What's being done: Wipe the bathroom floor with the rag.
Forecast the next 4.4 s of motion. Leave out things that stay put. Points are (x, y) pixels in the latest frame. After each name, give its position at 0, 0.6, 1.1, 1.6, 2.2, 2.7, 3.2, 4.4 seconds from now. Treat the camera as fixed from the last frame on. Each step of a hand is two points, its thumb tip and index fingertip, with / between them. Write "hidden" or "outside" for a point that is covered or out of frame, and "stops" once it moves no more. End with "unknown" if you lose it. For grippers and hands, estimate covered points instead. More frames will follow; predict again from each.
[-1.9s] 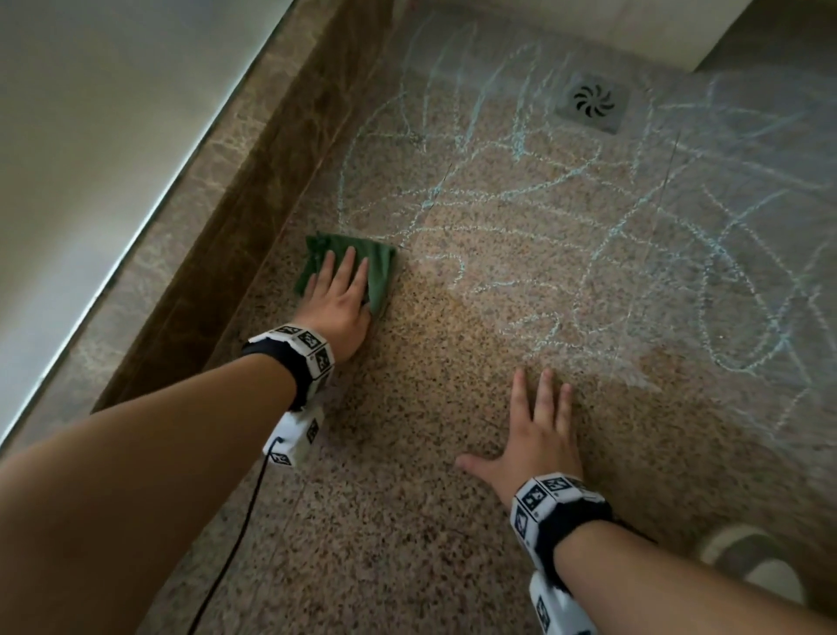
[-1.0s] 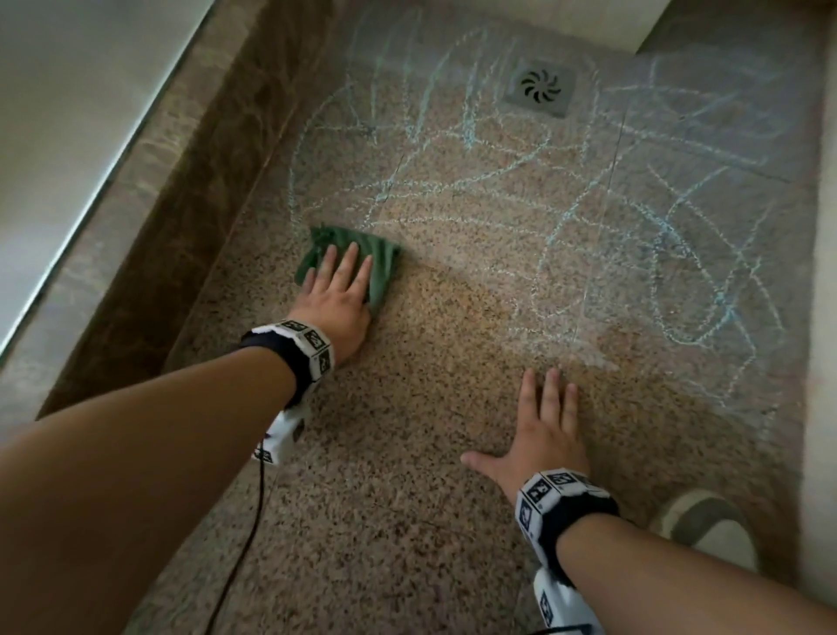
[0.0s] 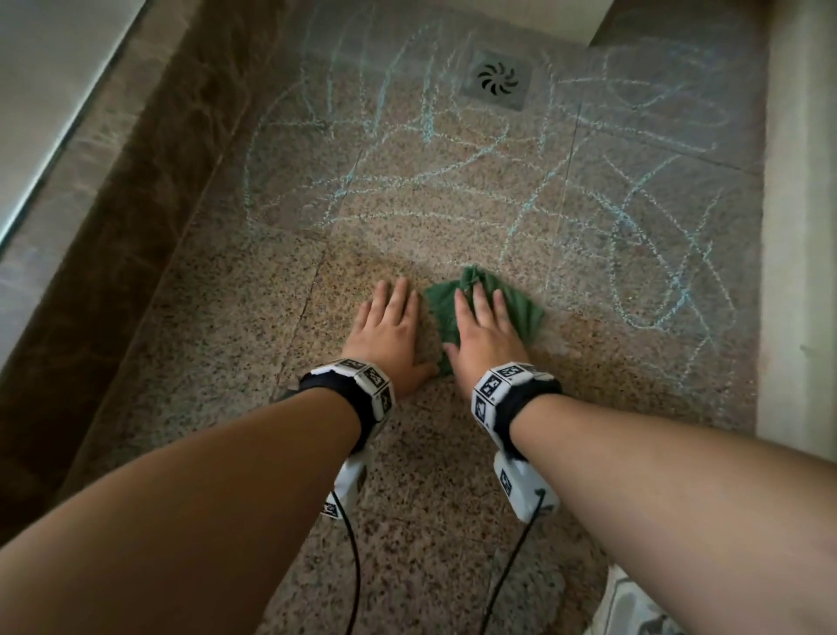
green rag: (481, 312) (585, 349) (473, 325) (471, 327) (472, 332) (497, 338) (673, 363) (712, 343)
left hand: (440, 361)/(413, 283) (439, 364)/(413, 284) (440, 374)/(418, 287) (441, 369)/(418, 284) (447, 368)/(436, 287) (463, 376)/(455, 293) (504, 381)/(491, 294) (575, 411)/(568, 321)
right hand: (444, 337)/(459, 283) (538, 343)/(590, 325) (453, 345)/(463, 285) (447, 356)/(464, 292) (445, 354)/(472, 302) (481, 357)/(511, 306) (635, 366)/(693, 354) (685, 344)/(735, 324)

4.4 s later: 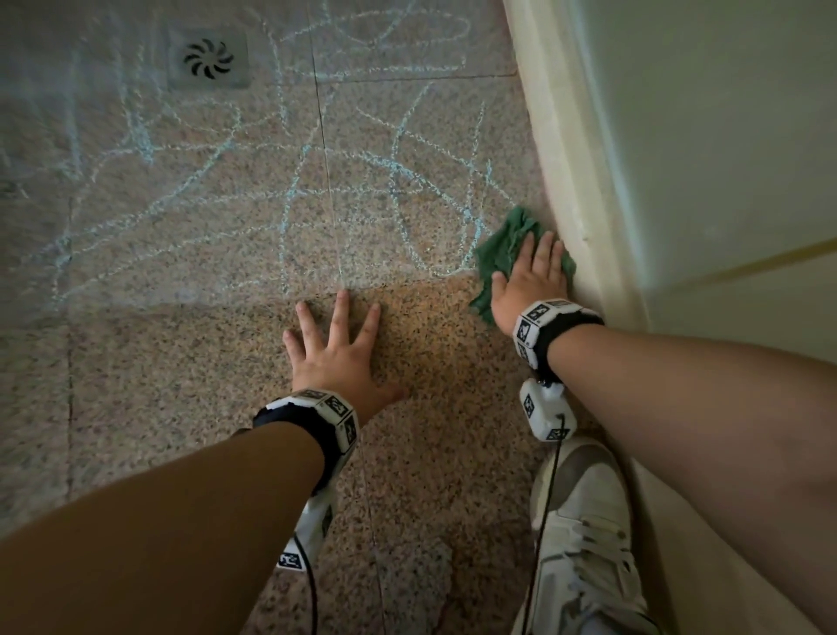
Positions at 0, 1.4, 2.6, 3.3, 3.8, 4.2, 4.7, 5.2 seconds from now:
green rag: (521, 262) (472, 262) (353, 322) (433, 284) (419, 277) (336, 267) (399, 278) (298, 269)
left hand: (410, 385)/(374, 298) (361, 378)/(303, 294) (349, 372)/(297, 297) (331, 395)/(268, 305) (323, 395)/(254, 310) (282, 393)/(196, 311) (272, 394)/(189, 308) (274, 394)/(188, 308)
right hand: (498, 273)/(534, 235) (441, 271)/(486, 237) (336, 362)/(342, 302) (398, 297)/(444, 261) (399, 295)/(430, 253) (306, 297)/(333, 247) (379, 299)/(410, 259) (268, 308)/(292, 253)

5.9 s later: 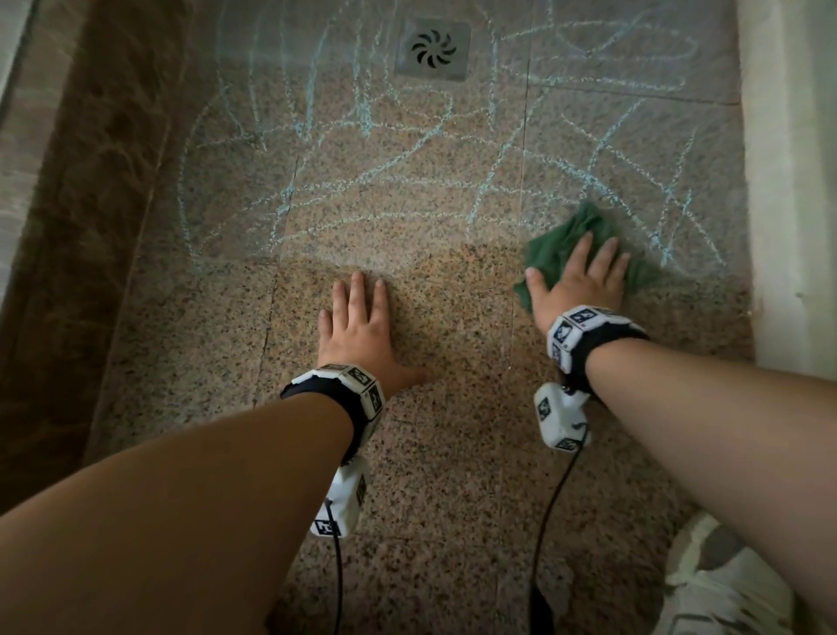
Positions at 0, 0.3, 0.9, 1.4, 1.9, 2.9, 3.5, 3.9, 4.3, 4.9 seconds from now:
green rag: (583, 258) (412, 269) (698, 277) (543, 287) (703, 286) (693, 257) (417, 236) (514, 271) (477, 207) (372, 283)
left hand: (432, 374)/(375, 275) (435, 367)/(372, 277) (439, 371)/(385, 275) (520, 371)/(472, 280) (516, 376)/(473, 278) (494, 375)/(443, 278) (436, 375)/(367, 290) (440, 375)/(369, 289) (424, 380)/(362, 291) (421, 373)/(350, 299)
right hand: (526, 269)/(585, 235) (385, 309)/(394, 252) (659, 287)/(715, 267) (533, 313)/(549, 271) (678, 301)/(727, 271) (662, 274)/(706, 245) (404, 276)/(399, 223) (510, 298)/(517, 256) (448, 236)/(470, 189) (373, 320)/(357, 270)

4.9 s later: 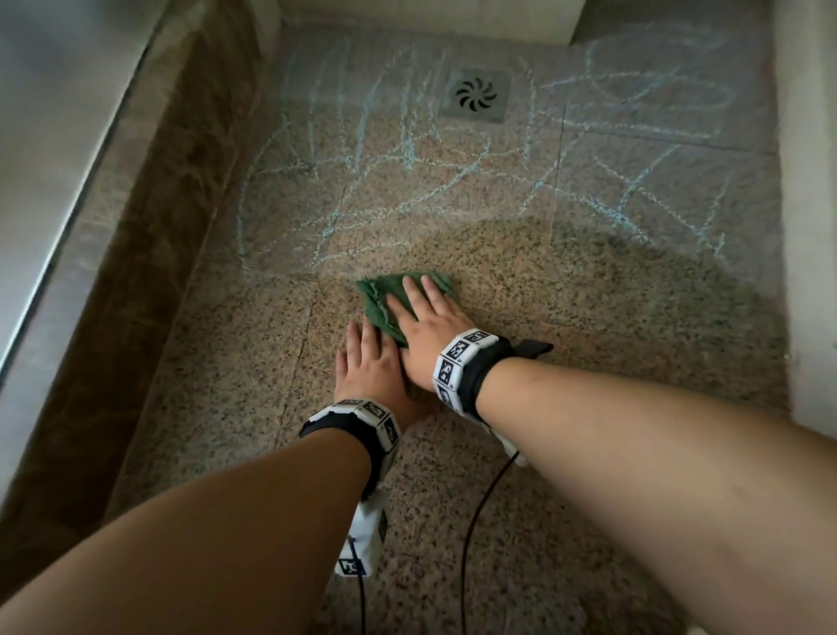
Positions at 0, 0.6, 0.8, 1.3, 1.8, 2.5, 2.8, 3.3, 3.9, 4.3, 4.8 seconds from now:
green rag: (403, 304) (406, 310) (406, 310) (406, 306) (411, 304) (374, 236) (377, 245) (308, 274) (319, 282) (229, 277) (404, 230)
left hand: (443, 393)/(381, 318) (427, 375)/(383, 319) (434, 382)/(383, 321) (421, 374)/(384, 321) (406, 348)/(392, 313) (403, 261)/(385, 238) (408, 243)/(392, 209) (333, 277)/(295, 248) (348, 298)/(328, 254) (262, 288)/(234, 253) (432, 261)/(435, 213)
right hand: (401, 339)/(390, 291) (421, 353)/(400, 302) (422, 349)/(399, 302) (418, 351)/(402, 311) (438, 340)/(415, 320) (408, 253)/(374, 223) (421, 228)/(396, 193) (433, 296)/(411, 243) (408, 328)/(387, 265) (395, 315)/(376, 248) (442, 314)/(436, 249)

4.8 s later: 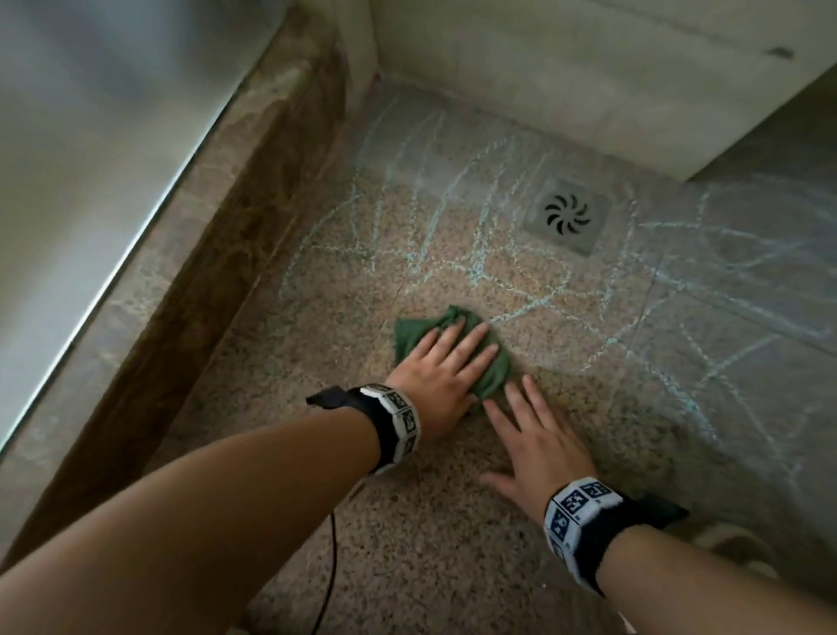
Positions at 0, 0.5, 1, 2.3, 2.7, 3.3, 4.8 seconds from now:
green rag: (452, 351) (285, 312) (434, 355) (531, 360) (504, 321) (436, 288) (469, 263)
left hand: (475, 396)/(491, 342) (322, 329)/(306, 283) (468, 401)/(474, 342) (554, 396)/(564, 340) (525, 350)/(527, 288) (450, 325)/(446, 275) (472, 303)/(486, 256)
right hand: (472, 468)/(483, 387) (473, 469)/(473, 381) (472, 468)/(476, 386) (549, 444)/(617, 373) (538, 444)/(606, 371) (483, 434)/(508, 347) (435, 378)/(481, 305)

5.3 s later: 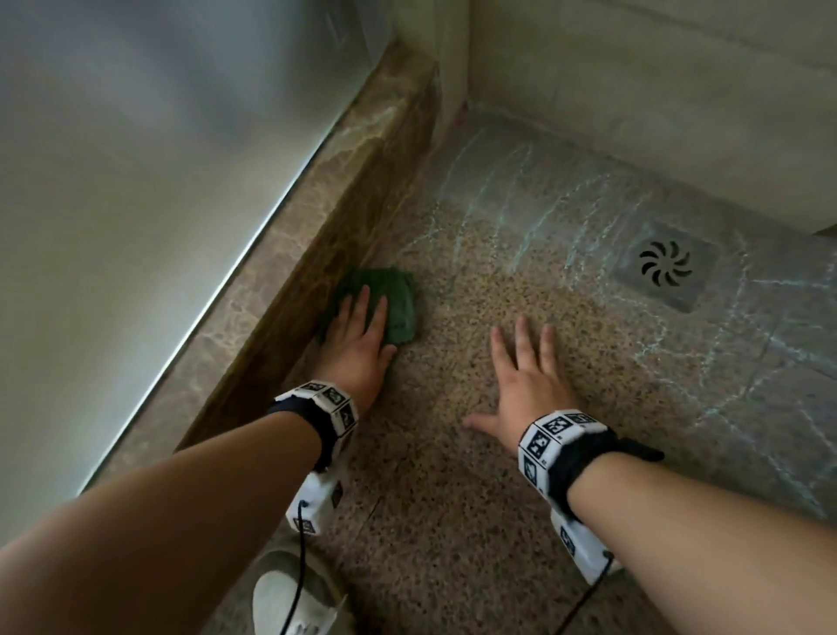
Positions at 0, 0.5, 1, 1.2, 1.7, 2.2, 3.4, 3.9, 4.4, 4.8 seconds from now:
green rag: (370, 305) (460, 219) (469, 263) (400, 253) (504, 298) (545, 293) (802, 465) (647, 414) (668, 360) (741, 403)
left hand: (392, 339)/(382, 293) (479, 257)/(480, 212) (480, 300)/(487, 257) (413, 285)/(406, 244) (522, 336)/(535, 296) (552, 322)/(576, 278) (584, 403)/(600, 300) (594, 409)/(604, 305) stops
right hand: (458, 411)/(499, 320) (469, 412)/(504, 321) (525, 436)/(588, 351) (525, 437)/(574, 346) (537, 442)/(579, 350) (547, 451)/(588, 361) (738, 449)/(815, 439) (620, 434)/(647, 381) (616, 373)/(658, 323) (687, 404)/(751, 371)

